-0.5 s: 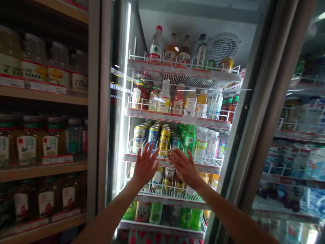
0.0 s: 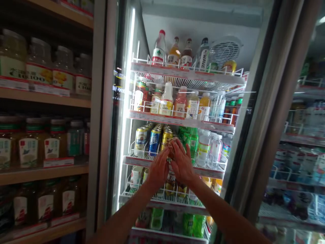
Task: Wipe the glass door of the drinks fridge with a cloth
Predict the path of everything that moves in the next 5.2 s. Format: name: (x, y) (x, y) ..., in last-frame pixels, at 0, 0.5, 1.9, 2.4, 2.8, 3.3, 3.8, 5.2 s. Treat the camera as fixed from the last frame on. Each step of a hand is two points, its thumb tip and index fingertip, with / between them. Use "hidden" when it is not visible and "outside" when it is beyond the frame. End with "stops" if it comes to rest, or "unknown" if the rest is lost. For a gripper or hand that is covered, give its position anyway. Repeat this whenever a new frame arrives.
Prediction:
small crumpled whitish cloth: (173, 147) (179, 143) (137, 128) (138, 127) (140, 122) (140, 121) (139, 119) (169, 117)
left hand: (167, 162)/(169, 149) (184, 152)/(185, 142) (146, 133)/(144, 123) (147, 133)/(146, 123) (149, 128)/(148, 118) (152, 130)/(150, 118) (145, 126)/(142, 115) (172, 125)/(176, 115)
right hand: (171, 160)/(173, 143) (201, 148)/(205, 136) (197, 147)/(198, 136) (197, 147)/(197, 136) (197, 147)/(197, 136) (197, 147)/(197, 135) (201, 140)/(203, 127) (204, 134)/(207, 121)

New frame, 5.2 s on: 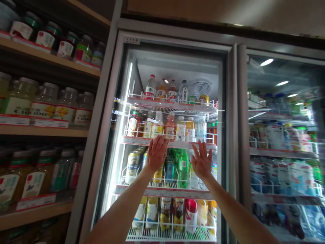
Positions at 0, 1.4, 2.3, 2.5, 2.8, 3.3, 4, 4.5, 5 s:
small crumpled whitish cloth: (161, 142) (125, 123) (131, 121) (141, 121) (139, 119) (152, 124) (126, 119) (156, 118) (145, 112)
left hand: (164, 148)/(167, 139) (134, 124)/(131, 115) (140, 125)/(137, 116) (147, 125)/(145, 116) (147, 124)/(145, 115) (157, 131)/(159, 122) (129, 120)/(127, 112) (160, 128)/(161, 120) (153, 115)/(151, 107)
right hand: (193, 155)/(193, 143) (186, 137)/(186, 126) (186, 136)/(185, 126) (186, 136)/(185, 126) (187, 137)/(185, 126) (187, 137)/(185, 127) (187, 130)/(188, 121) (191, 118)/(193, 109) (191, 119)/(192, 110)

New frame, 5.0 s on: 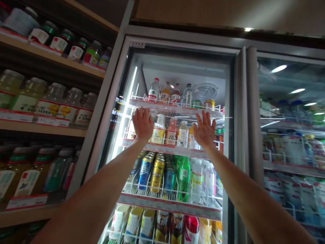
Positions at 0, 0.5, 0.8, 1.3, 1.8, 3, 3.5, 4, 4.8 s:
small crumpled whitish cloth: (146, 115) (131, 115) (158, 121) (135, 116) (123, 114) (158, 140) (160, 138) (142, 137) (149, 147)
left hand: (154, 118)/(152, 110) (139, 118)/(138, 111) (158, 131)/(161, 123) (140, 122)/(139, 114) (130, 119)/(129, 111) (158, 150)/(160, 139) (162, 149)/(165, 138) (143, 148)/(146, 137) (148, 156)/(153, 146)
right hand: (195, 124)/(196, 114) (195, 124)/(197, 115) (196, 125)/(197, 115) (194, 127)/(197, 117) (194, 127)/(197, 118) (185, 135)/(186, 124) (184, 136)/(185, 124) (180, 133)/(188, 124) (181, 135)/(188, 126)

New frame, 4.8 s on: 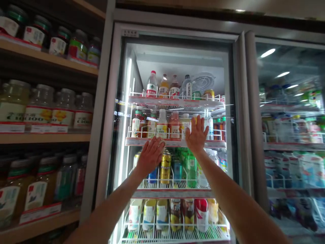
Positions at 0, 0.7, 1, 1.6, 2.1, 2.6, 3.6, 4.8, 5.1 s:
small crumpled whitish cloth: (158, 143) (160, 148) (150, 140) (162, 136) (143, 123) (148, 123) (132, 123) (157, 129) (199, 128)
left hand: (158, 152)/(161, 141) (160, 158)/(165, 148) (154, 151)/(156, 140) (165, 144)/(168, 134) (149, 131)/(147, 120) (156, 131)/(155, 121) (139, 129)/(137, 119) (137, 143)/(133, 128) (150, 139)/(145, 126)
right hand: (187, 128)/(193, 118) (188, 129)/(192, 119) (188, 130)/(191, 120) (188, 130)/(191, 120) (188, 130)/(190, 120) (188, 130)/(191, 120) (188, 131)/(191, 121) (160, 134)/(158, 125) (189, 133)/(190, 122)

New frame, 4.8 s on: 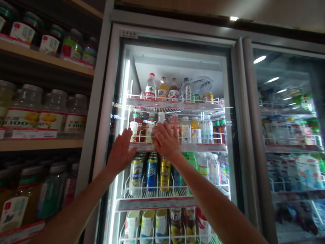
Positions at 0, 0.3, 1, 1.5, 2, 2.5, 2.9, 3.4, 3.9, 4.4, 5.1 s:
small crumpled whitish cloth: (158, 133) (202, 132) (195, 131) (182, 140) (191, 116) (196, 110) (220, 116) (209, 114) (192, 120) (165, 148) (221, 144)
left hand: (136, 148)/(133, 132) (150, 144)/(145, 130) (152, 144)/(146, 129) (152, 144)/(146, 129) (151, 144)/(146, 129) (150, 145)/(146, 130) (139, 130)/(133, 118) (138, 129)/(131, 116) (138, 129)/(131, 117) (138, 134)/(133, 119) (139, 143)/(132, 128)
right hand: (161, 139)/(159, 129) (192, 137)/(192, 126) (192, 137)/(192, 126) (183, 147)/(180, 137) (188, 120)/(189, 111) (192, 114)/(193, 106) (211, 118)/(213, 110) (201, 118)/(203, 109) (188, 126)/(189, 117) (165, 156)/(162, 146) (216, 146)/(218, 137)

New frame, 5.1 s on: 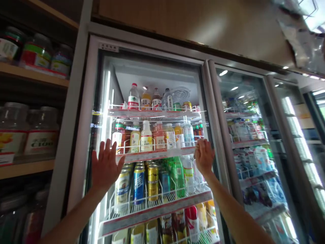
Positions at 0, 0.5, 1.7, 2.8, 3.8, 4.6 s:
small crumpled whitish cloth: (200, 146) (177, 150) (190, 150) (174, 135) (172, 127) (180, 111)
left hand: (124, 155)/(116, 141) (123, 156)/(116, 141) (123, 156)/(116, 143) (120, 161)/(116, 147) (123, 135)/(118, 124) (123, 136)/(118, 125)
right hand: (196, 149)/(197, 141) (175, 156)/(174, 145) (181, 156)/(182, 145) (167, 142)/(167, 133) (174, 131)/(173, 122) (173, 113)/(174, 106)

